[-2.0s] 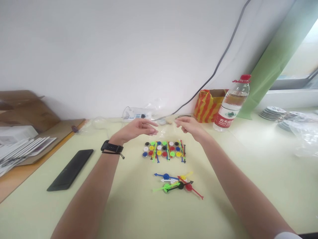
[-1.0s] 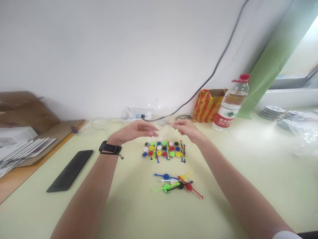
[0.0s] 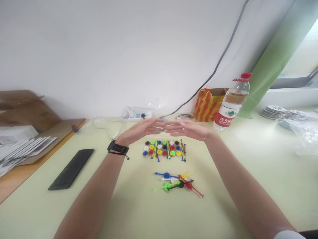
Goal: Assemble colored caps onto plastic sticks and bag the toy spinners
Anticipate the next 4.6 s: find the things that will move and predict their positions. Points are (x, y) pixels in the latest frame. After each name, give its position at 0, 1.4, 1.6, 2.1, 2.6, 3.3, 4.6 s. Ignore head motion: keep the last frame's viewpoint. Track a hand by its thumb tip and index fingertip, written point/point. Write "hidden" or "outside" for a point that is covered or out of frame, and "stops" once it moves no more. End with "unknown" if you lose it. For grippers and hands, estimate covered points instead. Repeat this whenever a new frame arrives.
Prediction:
small clear plastic bag: (165, 126) (158, 133) (157, 133) (157, 133) (159, 137) stops
blue arrow spinner: (166, 175) (166, 175) (166, 175) (168, 158) (176, 134) (156, 137) (152, 141)
white arrow spinner: (173, 179) (173, 179) (173, 179) (173, 179) (173, 179) (173, 179) (176, 117)
left hand: (157, 119)/(166, 122) (158, 141)/(158, 129) (156, 140)/(157, 130) (155, 142)/(159, 131) (163, 147)/(167, 134) (161, 144)/(164, 133) (161, 136)/(169, 131)
right hand: (179, 123)/(166, 124) (173, 160)/(180, 159) (174, 181)/(179, 175) (174, 156)/(173, 159) (182, 130)/(179, 132) (178, 132)/(183, 137) (186, 113)/(185, 113)

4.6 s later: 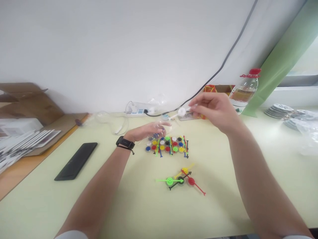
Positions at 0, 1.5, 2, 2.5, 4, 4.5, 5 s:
small clear plastic bag: (162, 131) (163, 136) (164, 136) (165, 136) (169, 145) (171, 146) (172, 146)
white arrow spinner: (182, 112) (166, 131) (166, 133) (166, 135) hidden hidden hidden
black arrow spinner: (180, 180) (180, 180) (180, 180) (180, 180) (181, 175) (187, 139) (177, 112)
yellow arrow spinner: (185, 171) (185, 171) (185, 171) (185, 171) (188, 173) (190, 141) (179, 118)
left hand: (164, 131)/(172, 127) (170, 141)/(179, 134) unknown
right hand: (192, 108)/(191, 108) (179, 126)/(175, 127) (177, 129)/(177, 130) (174, 131)/(178, 132) (187, 170)/(186, 175) (192, 138)/(191, 139) (182, 114)/(181, 116)

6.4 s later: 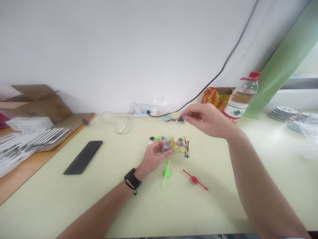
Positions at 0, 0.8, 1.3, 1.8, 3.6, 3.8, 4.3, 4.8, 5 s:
black arrow spinner: (180, 119) (177, 128) (175, 140) hidden hidden hidden hidden hidden hidden
green arrow spinner: (167, 173) (167, 173) (167, 173) (167, 173) (167, 173) (167, 166) (168, 152) (168, 139) (173, 131)
left hand: (172, 152)/(170, 145) (173, 153)/(171, 147) (173, 153)/(171, 146) (173, 152)/(169, 142) (174, 160)/(175, 147) (175, 158)/(173, 144) (173, 156)/(172, 145) (175, 155)/(174, 150) (176, 156)/(174, 146)
right hand: (186, 120)/(182, 121) (179, 124)/(178, 124) (176, 125)/(176, 128) (189, 166)/(186, 170) (165, 180)/(168, 179) (169, 184)/(168, 188) (173, 177)/(170, 180) (176, 138)/(166, 140) (179, 127)/(177, 128)

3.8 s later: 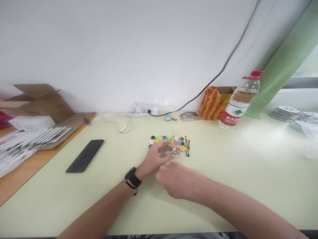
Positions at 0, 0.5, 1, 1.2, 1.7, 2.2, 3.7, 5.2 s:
small clear plastic bag: (170, 149) (169, 148) (170, 148) (171, 149) (167, 150) (171, 148) (174, 163) (174, 157)
blue arrow spinner: hidden hidden hidden hidden hidden hidden (173, 173) (173, 166)
green arrow spinner: (168, 166) (169, 154) (170, 138) (175, 129) (163, 144) (166, 148) (167, 160) (167, 159)
left hand: (176, 156)/(174, 143) (174, 154)/(173, 144) (176, 154)/(175, 149) (177, 155)/(175, 144) (174, 152)/(170, 154) (176, 152)/(176, 142) (171, 148)/(172, 146) (166, 143)/(168, 142)
right hand: (170, 183)/(169, 186) (174, 175)/(171, 178) (177, 136)/(168, 139) (181, 126)/(178, 127) (172, 137)/(167, 139) (174, 128)/(180, 137) (181, 148)/(179, 149) (185, 144)/(181, 143)

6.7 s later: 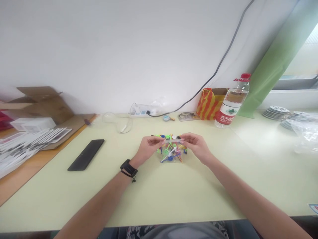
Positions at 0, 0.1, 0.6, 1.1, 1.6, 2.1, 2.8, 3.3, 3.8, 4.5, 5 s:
small clear plastic bag: (171, 151) (172, 151) (171, 150) (172, 155) (173, 164) (173, 160) (173, 157) (173, 159) (173, 154) (176, 164) (173, 168)
blue arrow spinner: (170, 159) (171, 159) (170, 156) (171, 161) (173, 171) (172, 167) (172, 164) (172, 167) (172, 161) (175, 172) (172, 176)
white arrow spinner: (169, 154) (170, 154) (169, 153) (170, 157) (172, 166) (171, 163) (170, 160) (170, 163) (171, 157) (174, 167) (170, 171)
red arrow spinner: (178, 153) (178, 153) (177, 151) (179, 157) (181, 163) (180, 160) (179, 158) (179, 160) (179, 155) (183, 165) (179, 168)
green arrow spinner: (165, 152) (165, 152) (164, 151) (166, 156) (168, 163) (167, 159) (166, 158) (166, 160) (167, 155) (170, 165) (166, 167)
left hand: (166, 143)/(166, 140) (166, 143)/(166, 140) (166, 144)/(165, 143) (168, 144)/(168, 148) (174, 152)/(175, 153) (170, 150)/(172, 147) (169, 146)/(170, 146) (168, 146)/(170, 146) (168, 146)/(169, 144) (172, 153)/(172, 155) (175, 155)/(175, 156)
right hand: (181, 142)/(179, 138) (180, 142)/(179, 139) (181, 143)/(178, 143) (178, 146)/(175, 143) (175, 152)/(174, 154) (180, 148)/(177, 148) (179, 147)/(178, 148) (179, 145)/(177, 145) (181, 145)/(178, 145) (176, 152)/(181, 160) (177, 155)/(177, 160)

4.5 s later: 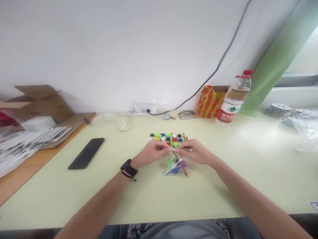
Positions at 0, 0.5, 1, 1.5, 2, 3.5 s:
small clear plastic bag: (175, 163) (173, 167) (187, 164) (202, 141) (210, 129) (212, 131)
blue arrow spinner: (175, 171) (172, 174) (188, 172) hidden hidden hidden
white arrow spinner: (174, 166) (170, 170) (186, 167) hidden hidden hidden
black arrow spinner: (178, 159) (175, 162) (188, 160) hidden hidden hidden
red arrow spinner: (183, 164) (179, 166) (194, 164) hidden hidden hidden
green arrow spinner: (170, 163) (166, 166) (181, 164) hidden hidden hidden
left hand: (172, 151)/(172, 154) (175, 154)/(175, 155) (168, 149)/(166, 152) (165, 143)/(164, 144) (168, 148)/(167, 150) (169, 149)/(171, 150)
right hand: (176, 151)/(180, 158) (176, 153)/(177, 158) (194, 153)/(193, 157) (212, 126)/(211, 131) (201, 136)/(201, 135) (184, 140)/(182, 142)

